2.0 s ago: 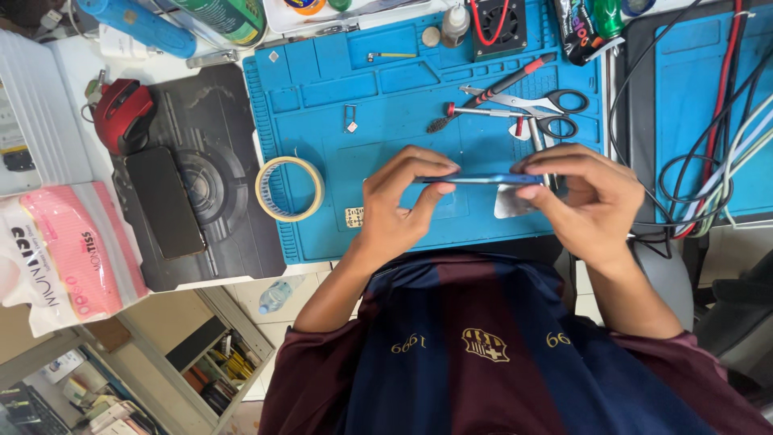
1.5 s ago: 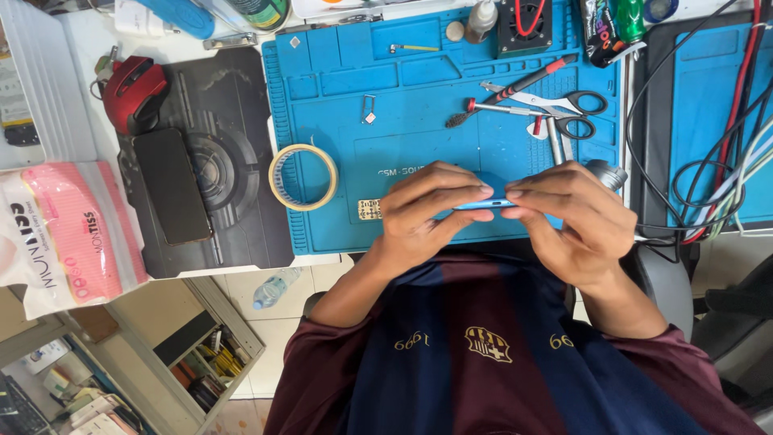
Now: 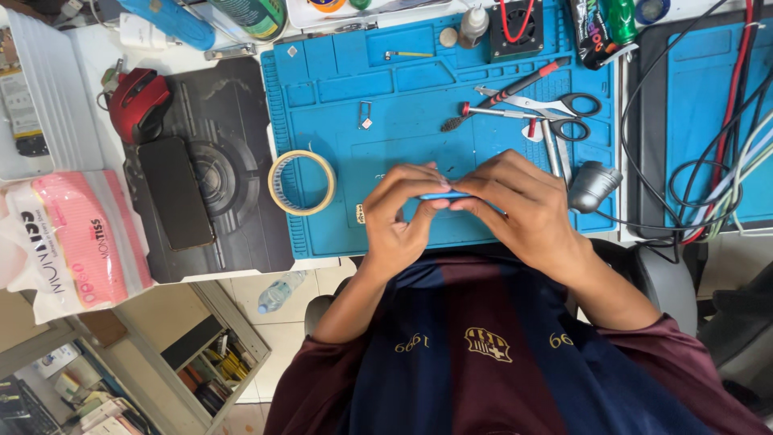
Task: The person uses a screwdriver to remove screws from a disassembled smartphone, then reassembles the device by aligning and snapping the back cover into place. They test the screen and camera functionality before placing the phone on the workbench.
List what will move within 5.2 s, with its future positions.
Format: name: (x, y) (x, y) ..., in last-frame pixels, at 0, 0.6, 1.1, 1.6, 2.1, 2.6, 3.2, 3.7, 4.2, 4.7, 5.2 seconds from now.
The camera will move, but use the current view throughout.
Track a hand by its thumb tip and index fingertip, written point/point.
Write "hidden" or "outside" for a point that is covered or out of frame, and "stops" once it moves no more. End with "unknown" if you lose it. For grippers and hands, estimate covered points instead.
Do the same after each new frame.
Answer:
blue smartphone: (449, 196) (463, 192) (478, 185) (473, 190) (467, 189) (435, 175) (447, 188) (438, 174) (432, 136) (441, 153) (449, 150)
left hand: (448, 194)/(444, 187) (456, 196)/(455, 183) (463, 198)/(459, 180) (467, 211)/(463, 182) (445, 195)/(444, 177) (397, 150)/(417, 134) (417, 155)/(438, 146) (424, 141)/(442, 137) (372, 124)/(441, 99) (386, 124)/(471, 123) (395, 129)/(478, 129)
right hand: (459, 205)/(461, 183) (474, 202)/(483, 182) (504, 189)/(508, 174) (508, 180)/(513, 168) (483, 184)/(494, 165) (456, 194)/(469, 164) (499, 141)/(496, 143) (494, 154)/(493, 125) (500, 297)/(482, 273) (483, 339)/(466, 298) (582, 169)/(546, 160)

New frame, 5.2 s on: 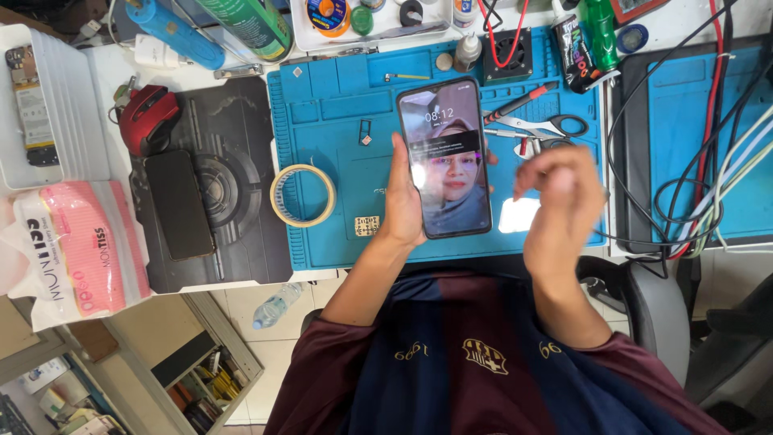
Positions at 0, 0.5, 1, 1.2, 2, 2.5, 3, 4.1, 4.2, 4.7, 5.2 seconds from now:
left hand: (394, 138)/(471, 140) (401, 123)/(430, 101) (403, 122)/(406, 77) (404, 125)/(408, 81) (401, 126)/(405, 83) (405, 128)/(409, 82) (404, 130)/(408, 84) (457, 185)/(399, 82) (453, 179)/(400, 85) (418, 154)/(399, 82) (416, 151)/(397, 79)
right hand: (566, 174)/(535, 168) (493, 144)/(418, 158) (490, 139)/(417, 145) (494, 139)/(415, 147) (491, 141)/(421, 150) (495, 140)/(422, 149) (496, 141)/(421, 151) (504, 129)/(439, 140) (502, 129)/(436, 142) (497, 129)/(430, 145) (496, 132)/(432, 149)

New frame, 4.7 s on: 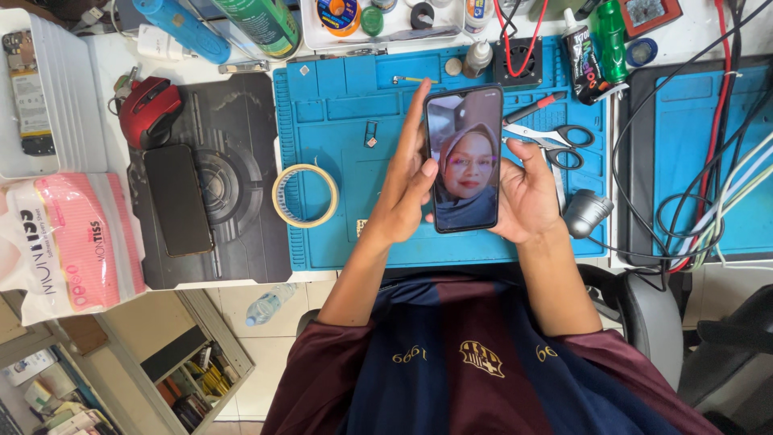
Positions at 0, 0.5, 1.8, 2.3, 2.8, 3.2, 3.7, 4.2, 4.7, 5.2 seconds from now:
right hand: (515, 138)/(445, 150) (513, 141)/(447, 154) (516, 136)/(452, 140) (516, 135)/(451, 140) (516, 135)/(452, 139) (517, 135)/(455, 138) (524, 130)/(451, 135) (521, 129)/(452, 132) stops

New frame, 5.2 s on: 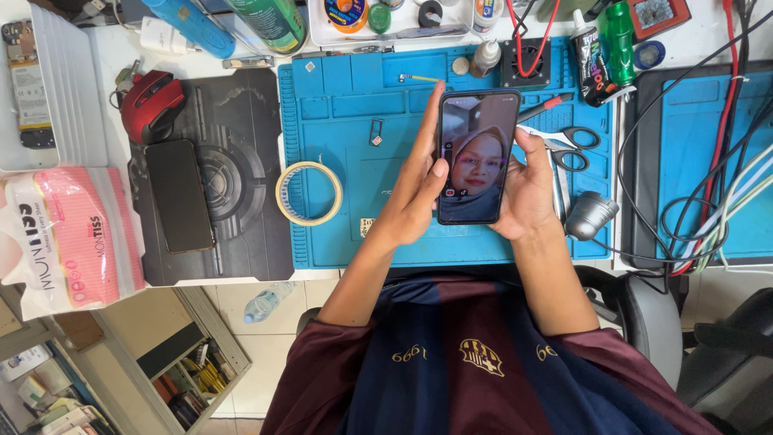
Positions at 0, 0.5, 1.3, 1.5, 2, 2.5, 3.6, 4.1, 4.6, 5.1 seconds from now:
left hand: (448, 161)/(437, 88) (448, 160)/(436, 88) (447, 160)/(437, 88) (440, 154)/(428, 89) (438, 153)/(425, 84) (437, 155)/(426, 86) (439, 154)/(425, 85) (442, 156)/(430, 87) (447, 156)/(424, 87) (403, 168)/(416, 114)
right hand: (524, 128)/(460, 132) (522, 129)/(458, 133) (524, 128)/(458, 132) (522, 134)/(454, 138) (516, 137)/(456, 136) (515, 137)/(456, 138) (514, 137)/(455, 138) (520, 127)/(455, 132) (516, 132)/(449, 137) (513, 166)/(447, 164)

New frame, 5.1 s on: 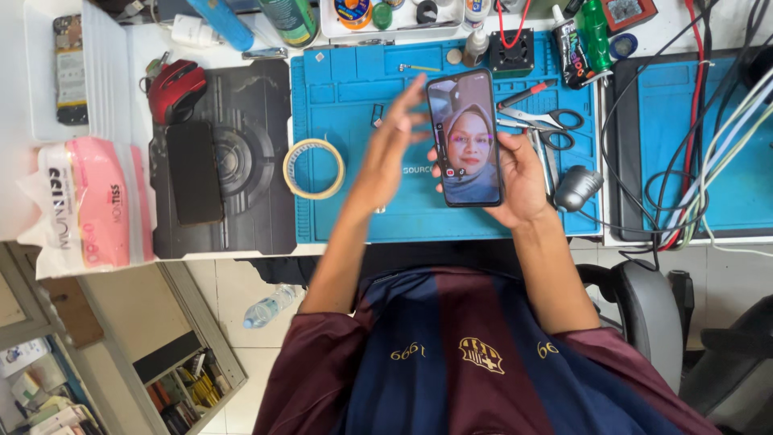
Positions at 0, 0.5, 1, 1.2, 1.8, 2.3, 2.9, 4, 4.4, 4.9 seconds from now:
blue smartphone: (466, 138) (455, 150) (443, 161) (455, 160) stops
small SIM card tray: (377, 115) (370, 100) (398, 103) (433, 116) (452, 68) (453, 65) (456, 61) (450, 70) (452, 67) (448, 74)
left hand: (406, 118)/(418, 76) (377, 112)/(354, 91) (395, 114)/(388, 100) (426, 128)/(420, 110) (434, 76)/(426, 51) (436, 66)/(429, 46) (436, 66)/(433, 56) (441, 65)/(442, 55) (444, 73)/(445, 64) (451, 85)/(442, 62)
right hand: (504, 127)/(446, 130) (465, 114)/(473, 143) (440, 157)/(453, 132) (438, 124)/(432, 100) (474, 57)/(469, 58) (472, 61)/(469, 60) (471, 64)/(474, 59) (452, 86)/(460, 77) (454, 81)/(463, 68) (453, 83)/(452, 72)

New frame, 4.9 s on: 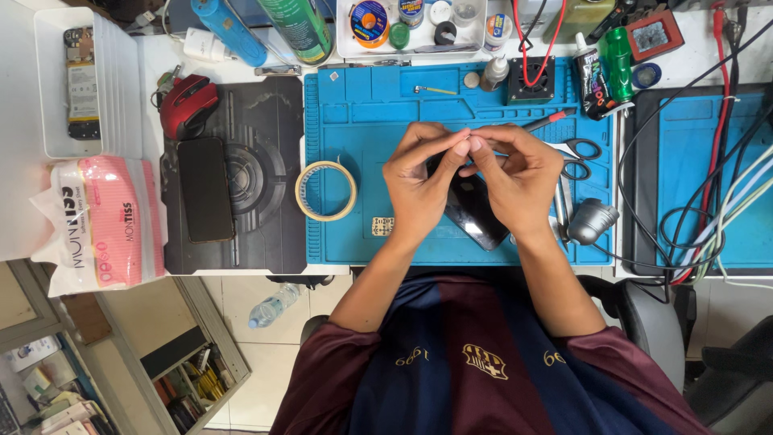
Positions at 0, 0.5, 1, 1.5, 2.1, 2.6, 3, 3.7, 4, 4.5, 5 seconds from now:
blue smartphone: (471, 202) (468, 199) (467, 202) (480, 175) (469, 190) (463, 185) (463, 182) (464, 184) (464, 186) (468, 201) (467, 177)
small SIM card tray: (470, 135) (485, 142) (480, 157) (515, 152) (516, 180) (508, 178) (509, 174) hidden hidden hidden hidden
left hand: (473, 147)/(465, 124) (457, 219)/(420, 162) (458, 210)/(420, 152) (483, 202)/(475, 158) (433, 205)/(476, 176) (442, 202)/(470, 172) (448, 201)/(471, 166) (444, 200)/(472, 168) (434, 201)/(473, 171) (455, 215)/(473, 191) (460, 191)/(471, 158)
right hand: (474, 144)/(473, 132) (497, 134)/(494, 131) (488, 159)/(484, 156) (532, 152)/(527, 150) (525, 178)/(524, 169) (516, 181)/(513, 167) (519, 180)/(514, 166) (509, 187)/(509, 175) (518, 192)/(506, 180) (523, 219)/(476, 163) (523, 181)/(527, 148)

